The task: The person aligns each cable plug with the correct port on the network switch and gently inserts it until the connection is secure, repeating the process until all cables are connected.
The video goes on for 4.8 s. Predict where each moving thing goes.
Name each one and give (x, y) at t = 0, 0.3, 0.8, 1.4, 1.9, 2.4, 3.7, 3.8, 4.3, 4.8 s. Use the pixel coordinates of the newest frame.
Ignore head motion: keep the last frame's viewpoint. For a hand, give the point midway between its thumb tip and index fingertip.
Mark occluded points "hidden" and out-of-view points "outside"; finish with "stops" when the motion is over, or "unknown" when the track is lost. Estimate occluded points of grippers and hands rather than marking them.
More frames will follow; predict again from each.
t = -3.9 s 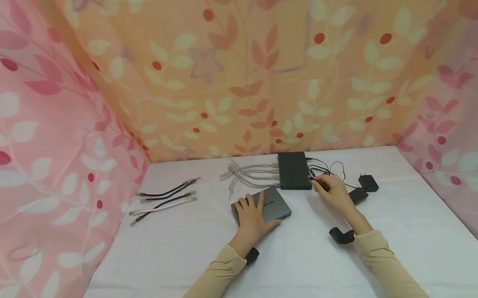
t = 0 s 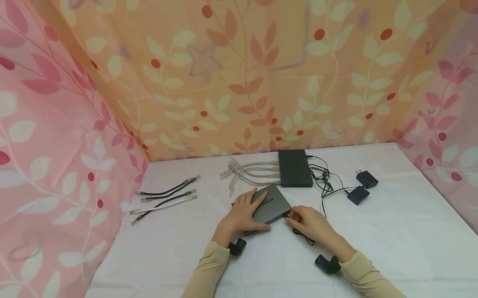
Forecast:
gray network switch: (262, 208) (262, 208) (263, 210) (268, 214) (269, 214) (269, 215) (278, 217) (279, 217) (286, 216) (293, 215)
black power adapter cord: (305, 235) (305, 235) (312, 225) (320, 197) stops
left hand: (268, 210) (268, 210) (272, 209) (266, 202) (261, 197) (263, 199) (272, 206) (273, 206) (278, 209) (283, 209)
right hand: (288, 223) (288, 222) (287, 218) (285, 216) (268, 230) (270, 230) (283, 229) (284, 229) (293, 228) (304, 225)

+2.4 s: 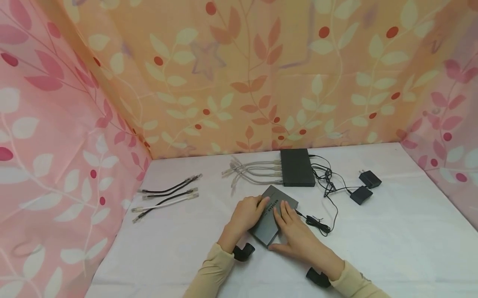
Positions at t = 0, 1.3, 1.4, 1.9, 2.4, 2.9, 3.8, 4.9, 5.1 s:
gray network switch: (271, 214) (280, 216) (280, 216) (288, 216) (295, 214) (297, 212) (293, 213) (296, 209) (296, 207)
left hand: (265, 198) (274, 205) (275, 205) (280, 208) (285, 208) (279, 207) (264, 193) (276, 194) (277, 193)
right hand: (272, 229) (285, 228) (286, 228) (295, 227) (306, 224) (307, 222) (290, 226) (296, 220) (298, 219)

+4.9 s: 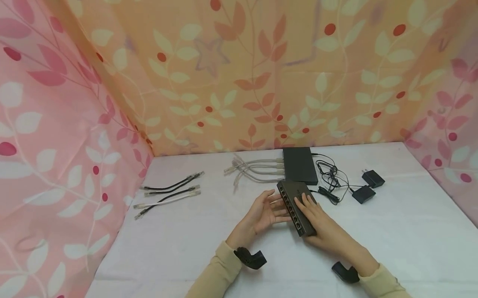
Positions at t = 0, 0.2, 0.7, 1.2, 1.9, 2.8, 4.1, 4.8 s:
white ethernet cable: (167, 202) (167, 202) (167, 202) (167, 202) (167, 202) (167, 200) (184, 203) (199, 207)
left hand: (279, 193) (280, 191) (282, 189) (282, 190) (202, 181) (194, 193) (218, 187) (234, 189)
right hand: (298, 219) (301, 218) (305, 217) (308, 218) (308, 218) (308, 218) (307, 220) (307, 216)

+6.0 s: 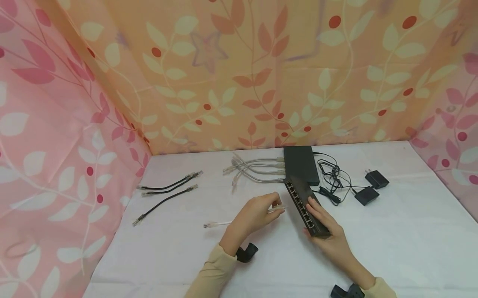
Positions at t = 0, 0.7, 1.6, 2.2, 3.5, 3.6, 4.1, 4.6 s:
gray network switch: (307, 207) (303, 209) (299, 215) hidden (299, 215) stops
white ethernet cable: (242, 219) (257, 229) (255, 231) (255, 232) (259, 254) (259, 255) (258, 258) (259, 260)
left hand: (281, 210) (291, 213) (284, 215) (281, 212) (287, 245) (287, 244) (287, 247) (290, 247)
right hand: (307, 221) (304, 225) (296, 238) unknown

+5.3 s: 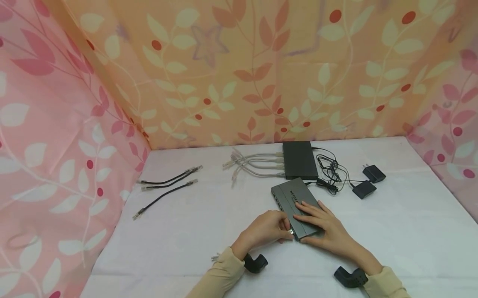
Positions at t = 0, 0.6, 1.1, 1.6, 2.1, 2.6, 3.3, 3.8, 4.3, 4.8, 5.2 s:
black ethernet cable: (164, 195) (164, 195) (164, 195) (164, 195) (164, 195) (163, 196) (173, 204) (185, 205) (197, 209) (209, 214) (224, 220)
left hand: (291, 236) (288, 237) (290, 237) (257, 201) (208, 180) (194, 183) (199, 183) (215, 189) (227, 194) (240, 200) (256, 212)

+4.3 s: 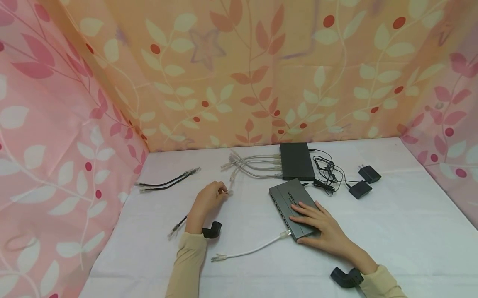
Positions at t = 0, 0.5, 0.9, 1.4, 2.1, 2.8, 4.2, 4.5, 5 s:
black ethernet cable: (196, 209) (208, 215) (222, 221) (240, 228) (249, 232) (251, 233) stops
left hand: (225, 195) (238, 201) (254, 212) (270, 225) (277, 227) stops

